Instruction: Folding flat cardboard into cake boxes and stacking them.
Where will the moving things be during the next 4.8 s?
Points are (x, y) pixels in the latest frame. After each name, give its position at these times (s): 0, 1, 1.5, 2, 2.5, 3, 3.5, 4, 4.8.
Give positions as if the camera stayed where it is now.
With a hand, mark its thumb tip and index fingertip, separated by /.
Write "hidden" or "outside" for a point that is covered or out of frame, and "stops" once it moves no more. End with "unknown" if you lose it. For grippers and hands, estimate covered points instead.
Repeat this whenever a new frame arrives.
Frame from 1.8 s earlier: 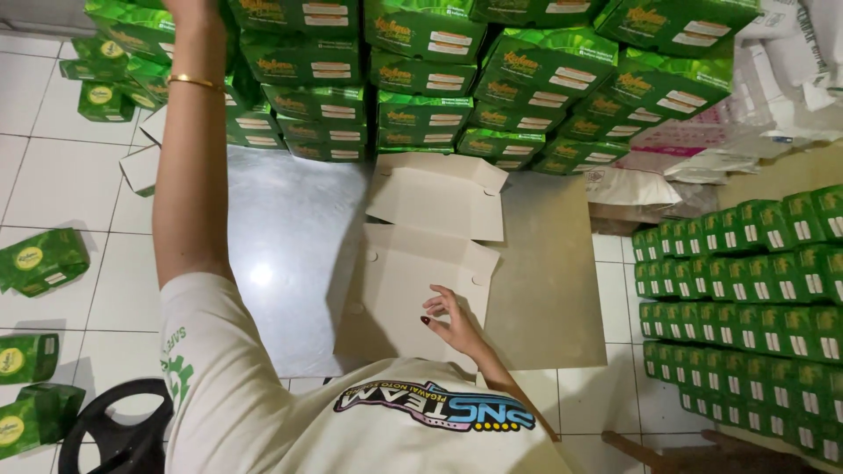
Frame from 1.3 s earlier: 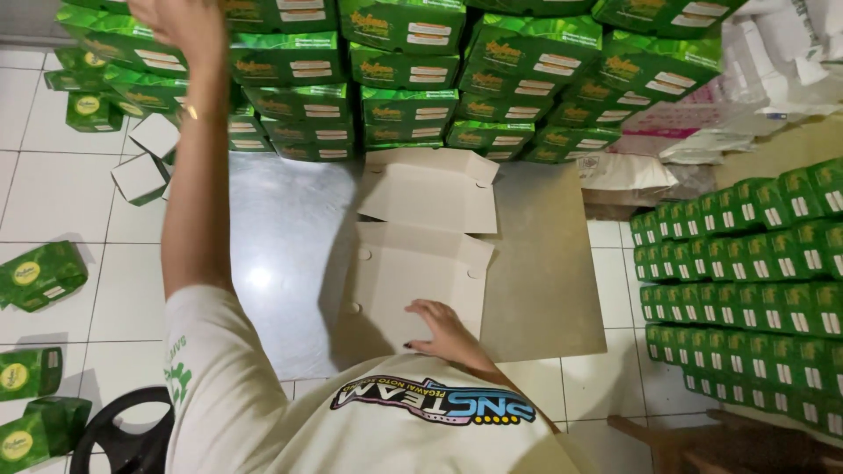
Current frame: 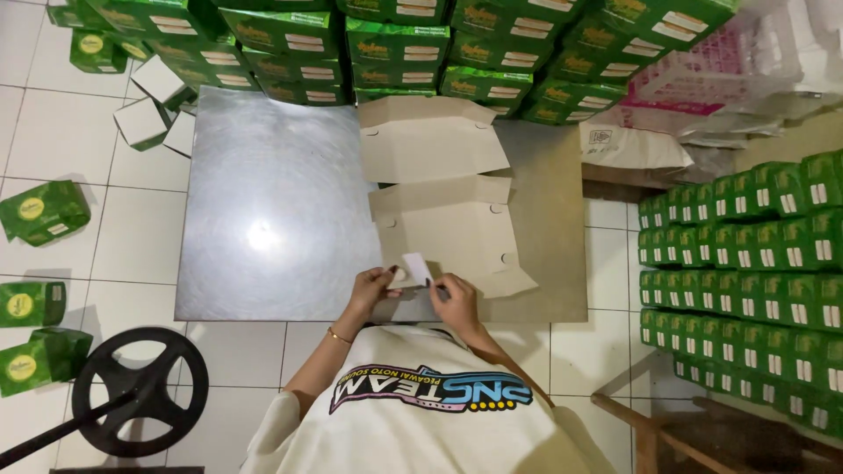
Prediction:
green cardboard cake box with pale inside: (441, 198) (431, 197) (431, 195) (425, 192) (412, 194) (410, 195) (397, 198) (395, 191) (397, 186)
left hand: (392, 274)/(396, 276) (419, 285)/(409, 290) (409, 293)/(403, 293) (389, 274)/(380, 274) (445, 317)/(441, 303) (426, 284)/(416, 287) (432, 294)/(426, 298) (435, 290)/(426, 293) (437, 294)/(426, 286)
right hand: (431, 285)/(434, 283) (426, 289)/(421, 277) (418, 290)/(412, 283) (496, 256)/(514, 248) (454, 283)/(452, 282) (446, 288)/(449, 294) (442, 293)/(442, 299) (443, 284)/(439, 288) (443, 288)/(441, 287)

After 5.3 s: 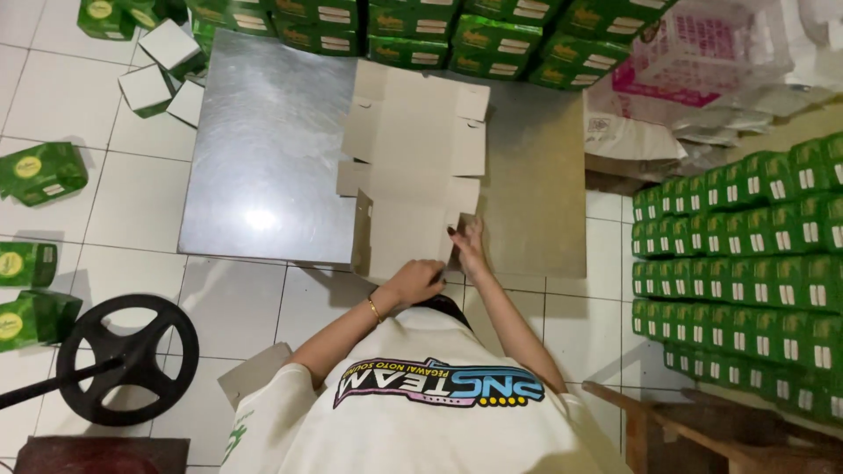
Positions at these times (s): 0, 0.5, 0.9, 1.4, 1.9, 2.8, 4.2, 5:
green cardboard cake box with pale inside: (414, 171) (418, 193) (436, 193) (445, 197) (440, 197) (438, 196) (407, 199) (305, 181)
green cardboard cake box with pale inside: hidden hidden hidden hidden hidden (790, 359) (790, 359) (490, 191)
left hand: (443, 285)/(435, 277) (450, 193)/(450, 187) (460, 218)/(456, 201) (457, 225)/(471, 209) (468, 241)/(472, 213) (476, 241)/(472, 209) (342, 229)/(320, 201) (237, 242)/(231, 227)
right hand: (453, 234)/(472, 214) (451, 249)/(465, 222) (479, 245)/(481, 242) (493, 237)/(491, 233) (480, 228)/(477, 230) (478, 223)/(476, 226) (456, 246)/(456, 223) (428, 226)/(440, 201)

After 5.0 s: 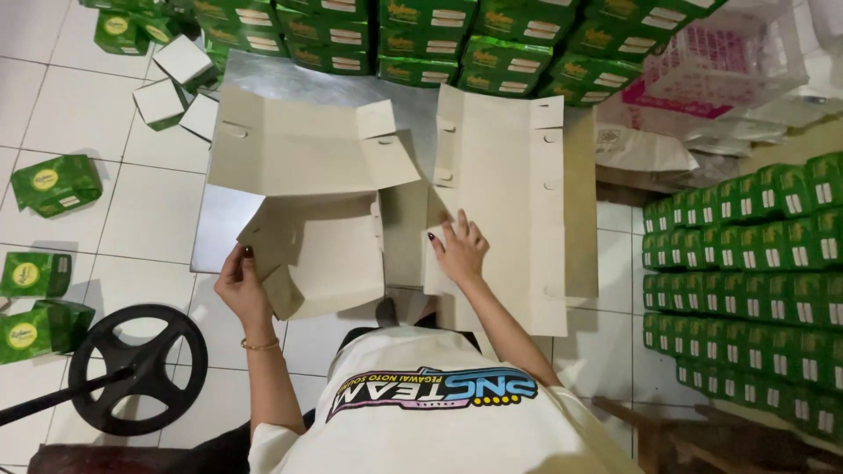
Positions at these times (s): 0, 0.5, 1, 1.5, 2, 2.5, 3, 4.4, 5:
green cardboard cake box with pale inside: (316, 198) (418, 195) (484, 182) (483, 195) (476, 172) (476, 210) (474, 221) (479, 223) (474, 214)
green cardboard cake box with pale inside: (498, 211) (519, 216) (493, 215) stops
left hand: (249, 257)/(244, 242) (345, 237)/(345, 222) (436, 236)/(427, 213) (430, 248)/(436, 211) (442, 252)/(453, 208) (426, 216)/(421, 217) (429, 230)/(427, 232) (433, 224)/(430, 227) (424, 159)/(418, 149)
right hand: (435, 241)/(447, 216) (557, 227)/(601, 215) (520, 274)/(522, 253) (500, 269)/(508, 250) (462, 186)/(461, 180) (442, 223)/(444, 220) (440, 237)/(444, 234) (440, 233)/(438, 231) (455, 227)/(455, 224)

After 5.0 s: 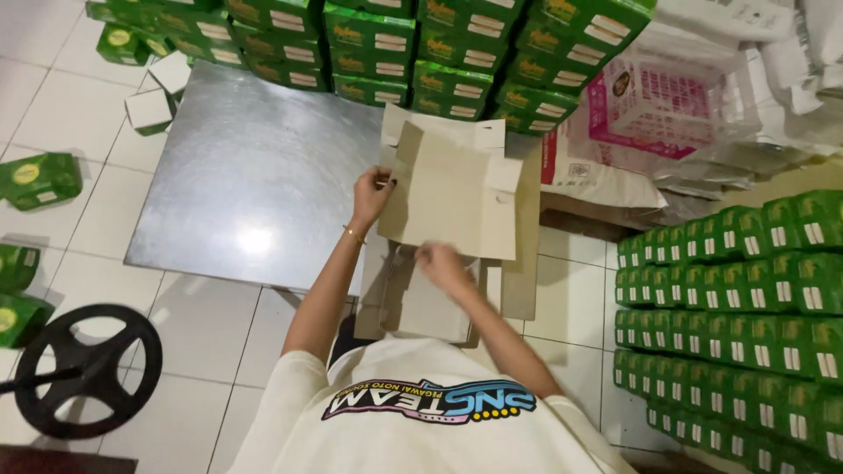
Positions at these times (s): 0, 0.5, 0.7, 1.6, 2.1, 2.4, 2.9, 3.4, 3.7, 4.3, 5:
green cardboard cake box with pale inside: (441, 237) (439, 246) (435, 243) (428, 262) (425, 262) (434, 244) (433, 245) (436, 253) (424, 254) (449, 257) (433, 281)
left hand: (395, 180)/(390, 170) (396, 193)/(397, 184) (386, 188)/(387, 187) (396, 216)/(391, 199) (390, 195)/(388, 190) (410, 210)/(403, 187) (452, 271)/(461, 265) (473, 279)/(472, 264) (467, 273)/(475, 259) (396, 265)/(395, 246) (385, 258)/(390, 264)
right hand: (418, 248)/(418, 245) (419, 154)/(433, 148) (448, 174)/(451, 146) (407, 222)/(409, 212) (477, 272)/(500, 275) (482, 273)/(498, 260) (491, 284)/(500, 275) (488, 287)/(493, 273) (491, 283)/(494, 272) (487, 262)/(502, 240) (494, 282)/(487, 254)

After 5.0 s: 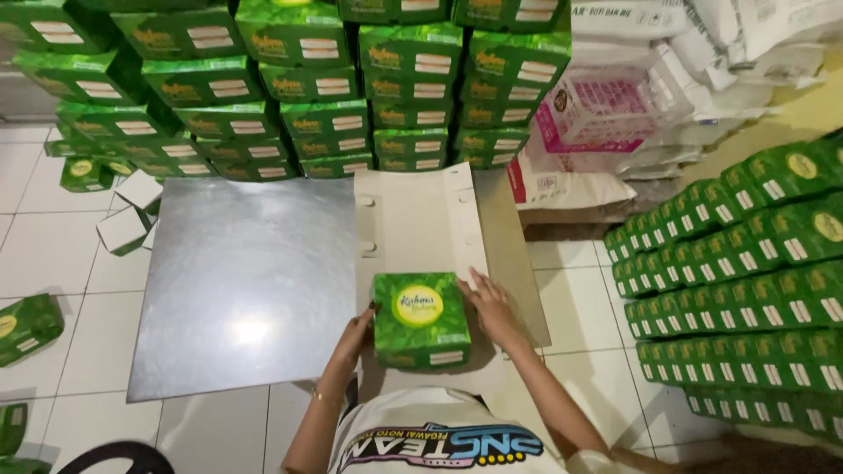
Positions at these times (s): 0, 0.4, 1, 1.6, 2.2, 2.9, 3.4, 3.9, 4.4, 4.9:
green cardboard cake box with pale inside: (420, 319) (418, 314) (419, 300) (488, 190) (529, 19) hidden hidden hidden hidden hidden
green cardboard cake box with pale inside: (421, 270) (421, 270) (421, 270) (423, 284) (428, 282) (441, 275) (449, 276) (437, 279) (420, 277) (415, 270)
left hand: (370, 309)/(378, 314) (386, 329)/(385, 334) (382, 345)/(368, 315) (382, 339)/(353, 320) (377, 344)/(360, 354) (386, 343)/(381, 354) (392, 337)/(391, 344) (395, 349)/(394, 359) (410, 364)/(404, 370) (401, 345)/(398, 356)
right hand: (476, 303)/(461, 279) (464, 333)/(468, 317) (465, 332)/(463, 316) (545, 242)/(530, 228) outside (403, 389)/(394, 367) (412, 381)/(407, 364) (419, 350)/(427, 350) (414, 360)/(417, 353) (416, 355)/(413, 347)

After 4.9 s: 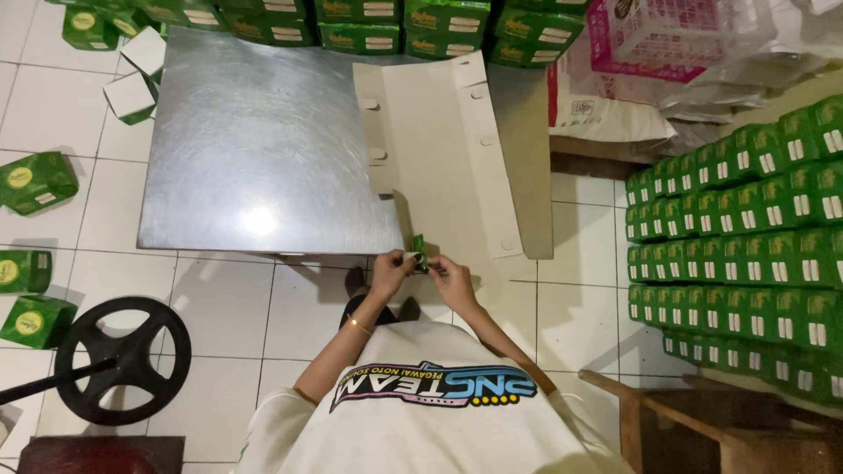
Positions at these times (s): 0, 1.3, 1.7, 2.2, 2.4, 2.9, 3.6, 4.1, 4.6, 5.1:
green cardboard cake box with pale inside: (441, 182) (443, 180) (440, 165) (413, 160) (413, 154) (417, 157) (412, 160) (409, 156) (409, 212) (417, 201)
left hand: (415, 256)/(410, 266) (399, 255)/(393, 256) (385, 243)/(379, 245) (424, 279)/(424, 267) (416, 255)/(405, 259) (428, 268)/(432, 252) (419, 268)/(425, 242) (429, 269)/(421, 248) (437, 309)/(435, 303) (452, 205)/(448, 197)
right hand: (430, 269)/(428, 260) (412, 269)/(403, 256) (488, 227)/(506, 211) (445, 254)/(439, 258) (446, 259)/(442, 265) (442, 262)/(437, 267) (442, 256)/(438, 256) (436, 253)/(428, 257) (446, 249)/(470, 226) (430, 261)/(476, 225)

